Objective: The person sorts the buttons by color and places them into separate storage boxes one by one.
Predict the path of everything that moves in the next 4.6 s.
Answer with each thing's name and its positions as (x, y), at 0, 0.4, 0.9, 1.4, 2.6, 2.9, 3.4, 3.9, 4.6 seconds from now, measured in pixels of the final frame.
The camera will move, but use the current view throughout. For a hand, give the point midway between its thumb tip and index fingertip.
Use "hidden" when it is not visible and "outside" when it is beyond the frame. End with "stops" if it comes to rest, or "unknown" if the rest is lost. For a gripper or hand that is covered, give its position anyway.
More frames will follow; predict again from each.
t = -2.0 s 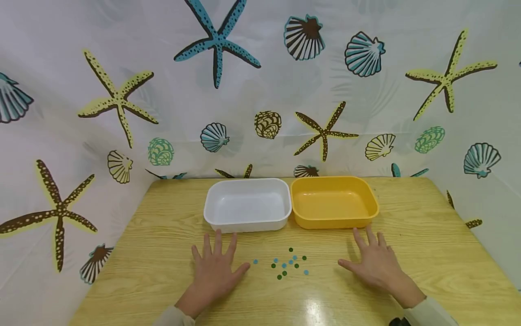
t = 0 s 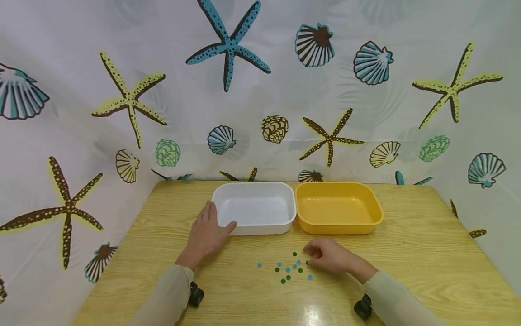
dark green button: (308, 263) (308, 262) (308, 262) (308, 261) (303, 235) (300, 224) (296, 215) (289, 210) (287, 202)
right hand: (288, 247) (289, 251) (289, 252) (290, 252) (284, 228) (282, 219) (279, 211) (273, 206) (271, 199)

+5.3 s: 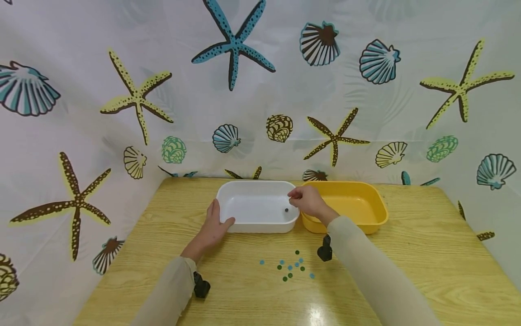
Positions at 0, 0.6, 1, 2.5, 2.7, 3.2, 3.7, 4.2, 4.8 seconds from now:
dark green button: (297, 252) (297, 252) (297, 252) (297, 252) (297, 253) (301, 253) (305, 254) (306, 249) (305, 239)
right hand: (273, 196) (280, 201) (283, 217) (280, 243) (280, 243) (283, 244) (288, 244) (289, 241) (287, 233)

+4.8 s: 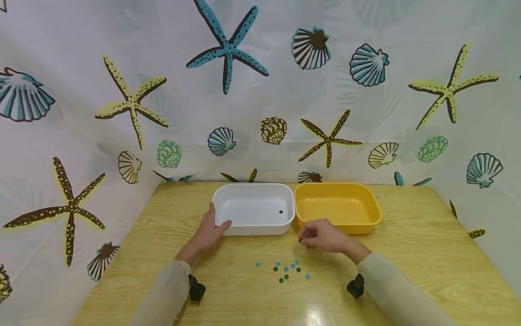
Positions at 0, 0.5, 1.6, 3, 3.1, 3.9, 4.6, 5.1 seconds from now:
dark green button: (300, 240) (296, 229) (283, 209) (282, 204) (283, 220) stops
right hand: (283, 234) (280, 224) (268, 207) (268, 201) (268, 201) (276, 208) (281, 237) (283, 255)

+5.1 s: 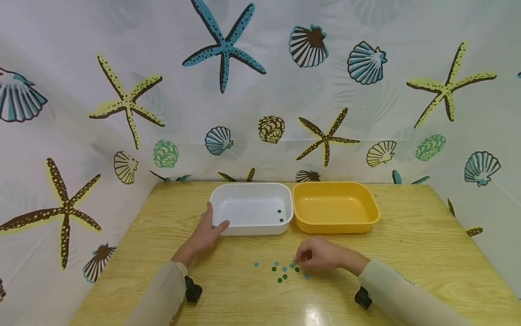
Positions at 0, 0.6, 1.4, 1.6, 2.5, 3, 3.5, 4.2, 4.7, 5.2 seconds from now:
dark green button: (297, 269) (297, 269) (296, 270) (296, 269) (298, 258) (296, 239) (290, 216) (284, 201) (283, 197) (284, 195)
right hand: (282, 254) (279, 258) (279, 259) (280, 259) (283, 247) (280, 232) (273, 210) (269, 197) (267, 194) (268, 192)

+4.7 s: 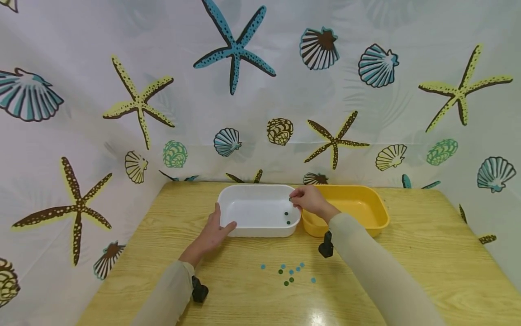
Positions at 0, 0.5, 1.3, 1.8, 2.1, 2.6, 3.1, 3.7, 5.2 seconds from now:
dark green button: (291, 199) (291, 197) (290, 212) stops
dark green button: (291, 280) (291, 280) (291, 280) (291, 280) (291, 280) (291, 280) (291, 280) (290, 278) (293, 268)
right hand: (274, 196) (275, 194) (278, 198) (280, 212) (279, 231) (278, 255) (276, 264) (275, 267) (279, 255)

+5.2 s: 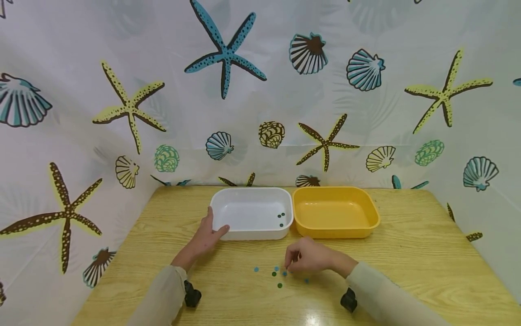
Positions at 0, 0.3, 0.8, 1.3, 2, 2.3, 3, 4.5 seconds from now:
dark green button: (287, 270) (288, 256) (289, 231) (286, 219) (278, 209) (277, 208) (276, 204) (277, 215)
right hand: (272, 257) (273, 248) (273, 225) (271, 214) (263, 205) (262, 203) (261, 200) (270, 216)

